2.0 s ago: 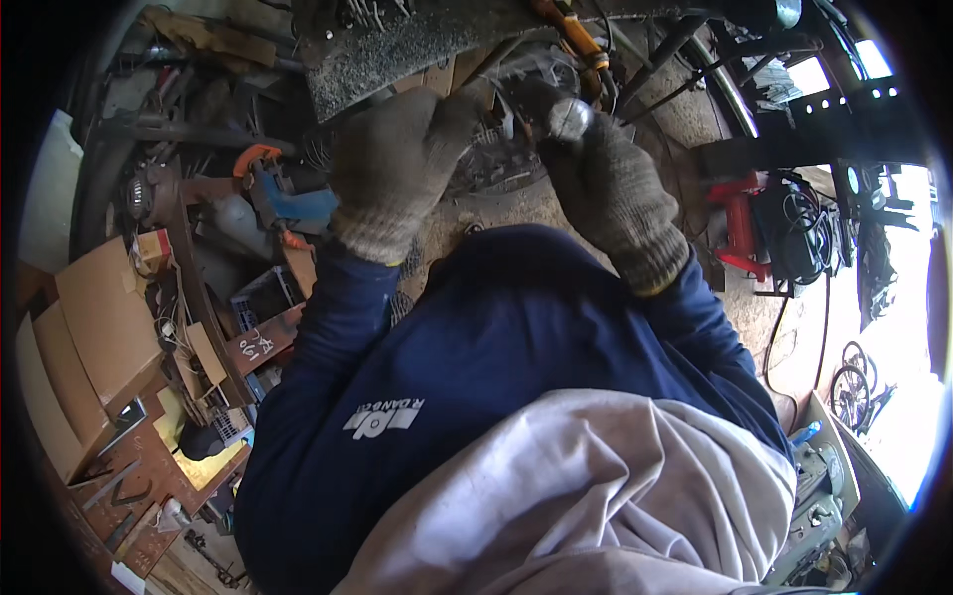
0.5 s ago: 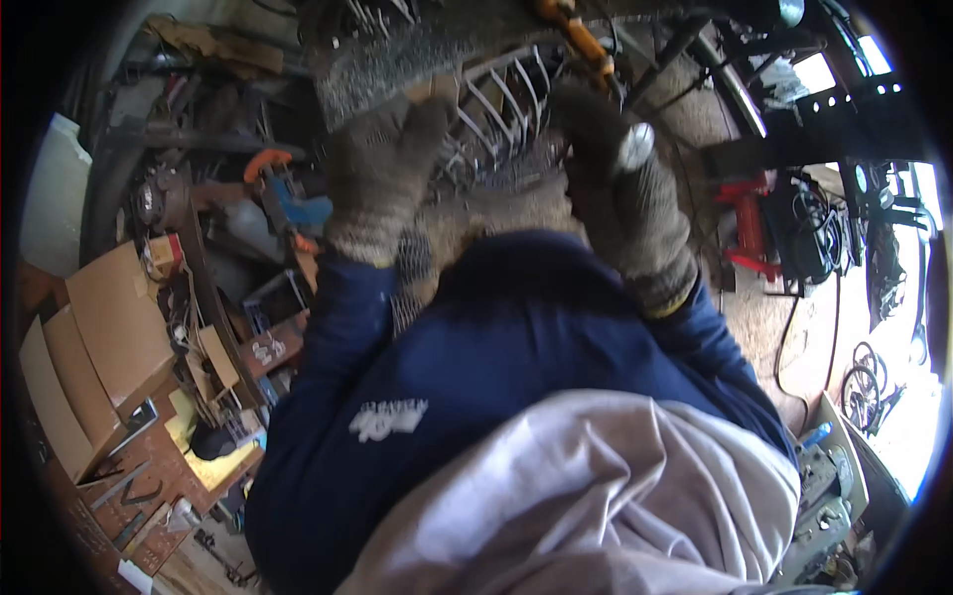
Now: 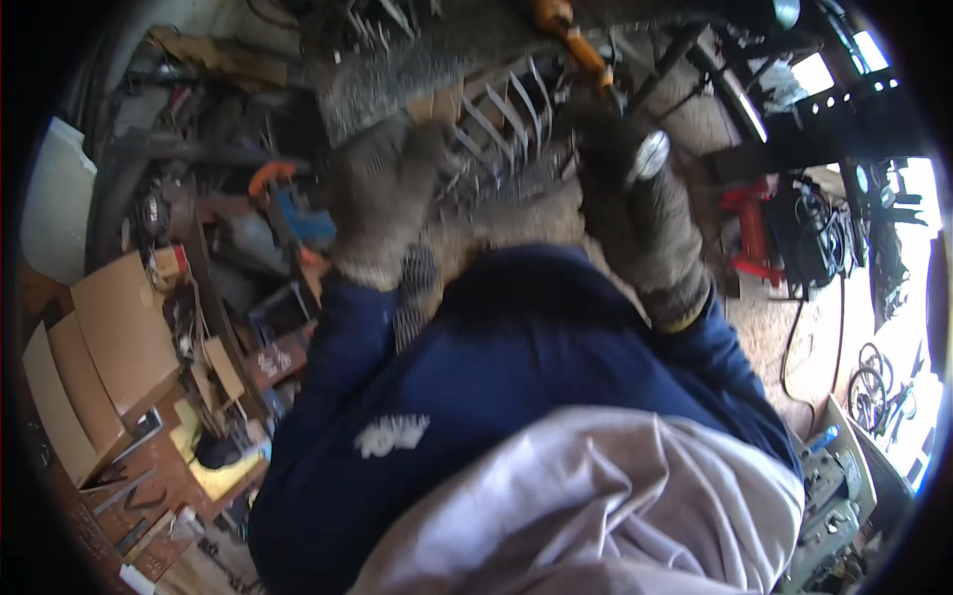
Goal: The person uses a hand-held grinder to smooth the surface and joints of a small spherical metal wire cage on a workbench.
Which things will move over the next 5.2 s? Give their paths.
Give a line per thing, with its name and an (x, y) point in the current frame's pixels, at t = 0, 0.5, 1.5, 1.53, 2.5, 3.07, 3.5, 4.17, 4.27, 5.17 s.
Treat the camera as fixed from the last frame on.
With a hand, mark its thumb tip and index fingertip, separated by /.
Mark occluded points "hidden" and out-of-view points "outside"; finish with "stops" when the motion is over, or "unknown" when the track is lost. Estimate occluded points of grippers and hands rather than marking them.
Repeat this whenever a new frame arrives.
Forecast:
curved metal wire cage: (488, 131) (481, 119) (535, 174) (536, 174) (529, 124) (515, 131) (510, 132) (532, 172) (532, 173) (560, 162)
steel-headed hammer: (622, 144) (643, 117) (672, 138) (674, 139) (613, 142) (629, 135) (628, 143) (705, 115) (704, 116) (716, 119)
left hand: (445, 100)/(430, 127) (428, 123)/(426, 130) (520, 133)/(524, 116) (517, 135)/(518, 117) (503, 108)/(470, 125) (491, 103)/(453, 114) (475, 102)/(439, 113) (509, 137)/(516, 125) (515, 128)/(524, 122) (532, 164)/(513, 147)
right hand: (647, 142)/(598, 108) (598, 148)/(608, 88) (619, 150)/(623, 121) (620, 151)/(625, 120) (576, 175)/(591, 137) (613, 169)/(616, 137) (636, 162)/(622, 125) (632, 152)/(627, 132) (632, 152)/(629, 132) (643, 153)/(635, 131)

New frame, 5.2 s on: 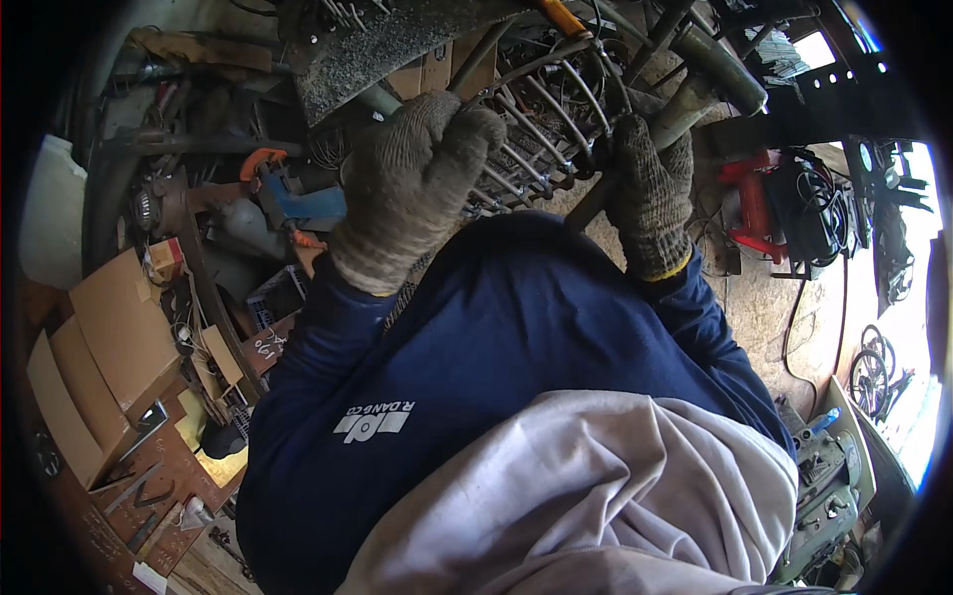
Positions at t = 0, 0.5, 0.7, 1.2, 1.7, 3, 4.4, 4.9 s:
curved metal wire cage: (533, 131) (510, 97) (501, 102) (480, 77) (485, 88) (508, 137) (509, 145) (535, 126)
steel-headed hammer: (706, 83) (598, 142) (585, 108) (608, 87) (614, 93) (687, 74) (676, 76) (696, 84)
left hand: (497, 133)/(480, 118) (489, 107)/(454, 81) (481, 97)/(452, 77) (452, 77)/(429, 73) (445, 72)/(432, 79) (458, 104)/(460, 70) (481, 89)/(485, 74) (484, 104)/(467, 98)
right hand: (626, 119)/(618, 98) (564, 174)/(569, 126) (557, 175)/(567, 133) (605, 136)/(580, 106) (578, 138)/(580, 114) (616, 116)/(610, 95) (609, 128)/(605, 103) (623, 116)/(618, 92)

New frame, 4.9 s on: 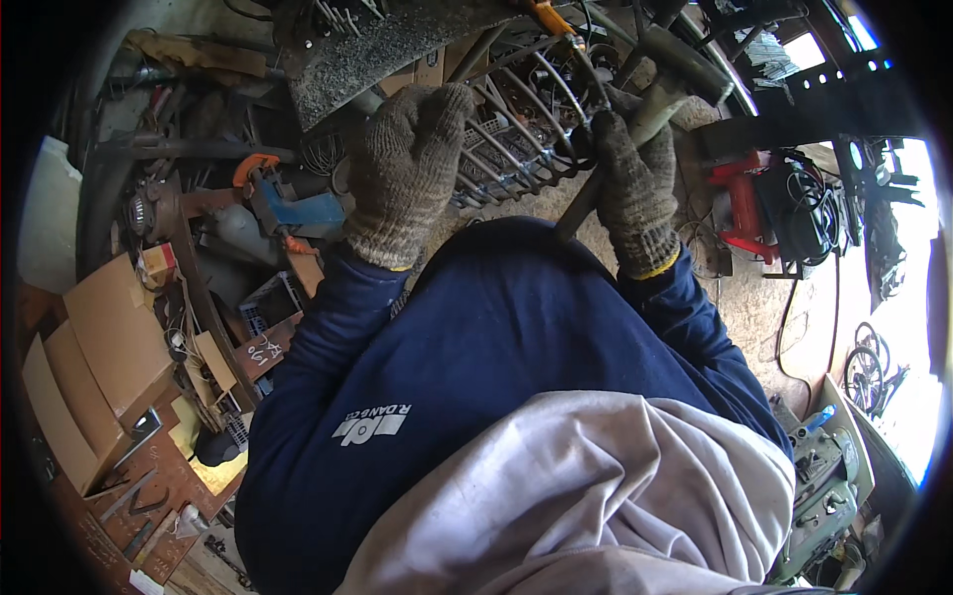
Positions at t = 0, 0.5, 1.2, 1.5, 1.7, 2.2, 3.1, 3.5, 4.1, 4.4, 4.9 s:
curved metal wire cage: (517, 126) (477, 126) (459, 117) (464, 126) (460, 128) (465, 122) (469, 111) (461, 95) (466, 115) (481, 127) (490, 134)
steel-headed hammer: (675, 80) (589, 127) (580, 133) (559, 99) (641, 99) (578, 92) (737, 121) (657, 60) (654, 63) (656, 64) (654, 82)
left hand: (466, 106)/(451, 102) (433, 97)/(407, 112) (425, 84)/(396, 101) (425, 92)/(408, 115) (426, 98)/(401, 116) (421, 84)/(407, 88) (419, 76)/(405, 91) (416, 69)/(395, 98) (397, 96)/(402, 95) (420, 101)/(423, 90) (459, 71)/(488, 72)
right hand: (604, 114)/(599, 92) (580, 151)/(569, 113) (549, 150)/(549, 108) (538, 151)/(551, 124) (599, 138)/(587, 110) (555, 152)/(557, 116) (610, 144)/(604, 103) (612, 118)/(599, 80) (595, 101)/(603, 74) (590, 104)/(583, 86) (589, 118)/(593, 90)

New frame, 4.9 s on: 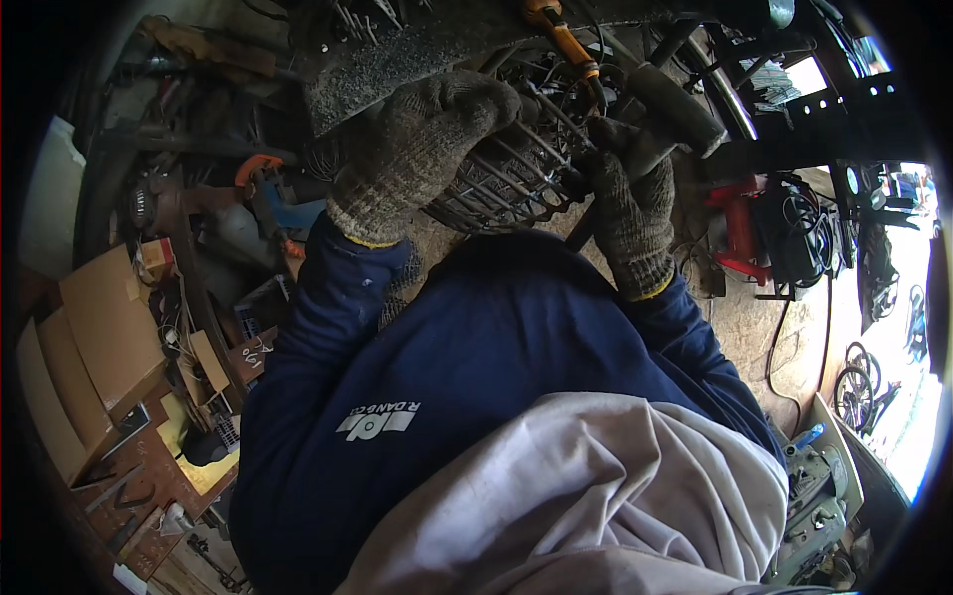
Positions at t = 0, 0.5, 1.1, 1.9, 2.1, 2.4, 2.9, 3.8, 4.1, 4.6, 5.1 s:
curved metal wire cage: (509, 161) (532, 143) (487, 120) (477, 114) (468, 107) (477, 133) (488, 159) (496, 134) (478, 139) (466, 111) (468, 113)
steel-headed hammer: (667, 119) (649, 113) (565, 149) (756, 173) (594, 105) (634, 96) (649, 119) (605, 119) (541, 118) (565, 111) (594, 104)
left hand: (487, 99)/(512, 100) (497, 141)/(464, 124) (455, 104)/(425, 99) (447, 83)/(407, 109) (435, 80)/(395, 110) (422, 88)/(425, 93) (459, 94)/(482, 94) (459, 112)/(439, 119) (468, 109)/(433, 114) (447, 87)/(414, 97) (426, 94)/(410, 100)
right hand: (603, 151)/(608, 122) (591, 147)/(592, 111) (550, 186)/(555, 136) (635, 178)/(622, 126) (571, 146)/(572, 125) (604, 123)/(606, 93) (585, 145)/(587, 116) (571, 140)/(581, 104) (532, 160)/(547, 126) (547, 150)/(549, 90) (619, 119)/(582, 85)

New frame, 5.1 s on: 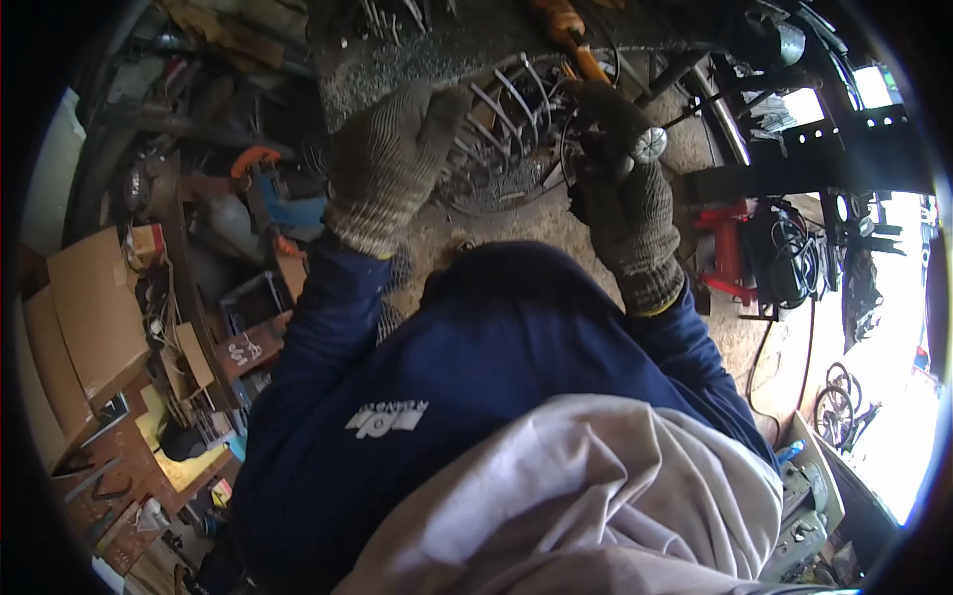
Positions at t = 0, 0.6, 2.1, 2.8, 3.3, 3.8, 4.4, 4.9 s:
curved metal wire cage: (499, 122) (528, 160) (477, 136) (422, 116) (452, 66) (466, 69) (456, 102) (490, 130)
steel-headed hammer: (619, 125) (690, 159) (622, 145) (522, 113) (603, 91) (609, 70) (634, 86) (642, 125)
left hand: (462, 98)/(441, 102) (490, 137)/(481, 113) (411, 158)/(373, 122) (374, 122)/(342, 118) (417, 62)/(373, 84) (420, 83)/(371, 102) (394, 92)/(376, 79) (436, 90)/(441, 76)
right hand: (643, 142)/(608, 106) (630, 165)/(628, 137) (595, 157)/(587, 154) (544, 135)/(527, 97) (581, 114)/(569, 57) (589, 118)/(583, 62) (588, 107)/(602, 64) (586, 139)/(601, 96)

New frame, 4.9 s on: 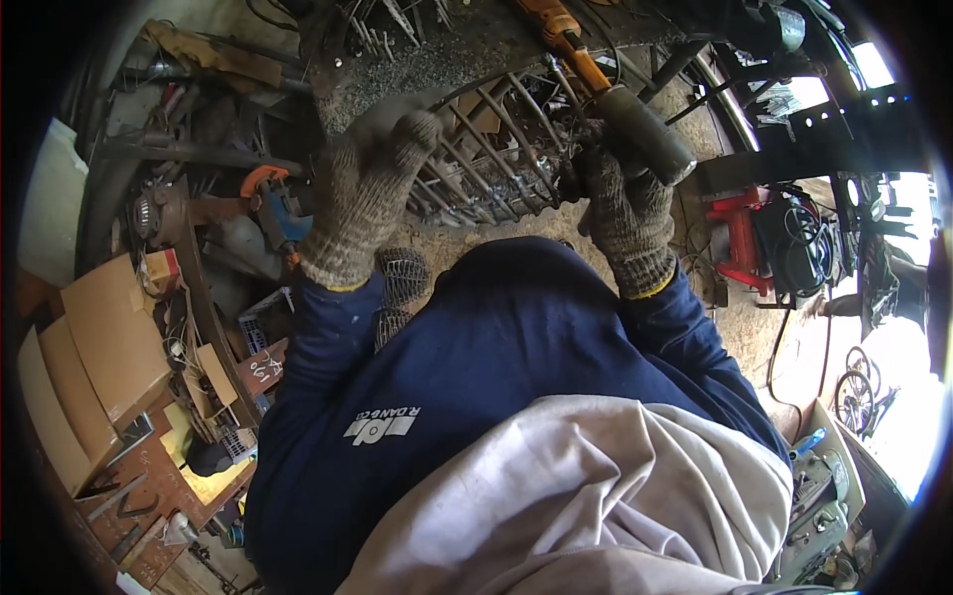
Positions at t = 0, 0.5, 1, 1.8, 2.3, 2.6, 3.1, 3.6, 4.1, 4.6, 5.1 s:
curved metal wire cage: (488, 155) (494, 174) (502, 167) (472, 153) (409, 171) (390, 181) (348, 193) (375, 144) (425, 82) (402, 45) (364, 91)
steel-headed hammer: (643, 137) (618, 149) (640, 149) (579, 123) (595, 144) (568, 132) (544, 161) (633, 20) (608, 13) stops
left hand: (429, 121)/(434, 103) (482, 112)/(500, 114) (471, 139)/(476, 138) (437, 129)/(424, 118) (355, 139)/(360, 122) (329, 167)/(330, 138) (282, 190)/(287, 166) (305, 142)/(315, 126) (376, 51)/(379, 58) (343, 17)/(354, 22) (319, 61)/(343, 49)
right hand: (587, 156)/(600, 109) (572, 178)/(576, 122) (586, 165)/(597, 113) (570, 139)/(555, 102) (569, 169)/(567, 156) (541, 161)/(537, 145) (531, 190)/(534, 174) (620, 34)/(630, 45) (608, 16)/(624, 7) (477, 69)/(469, 61) (430, 96)/(430, 79)

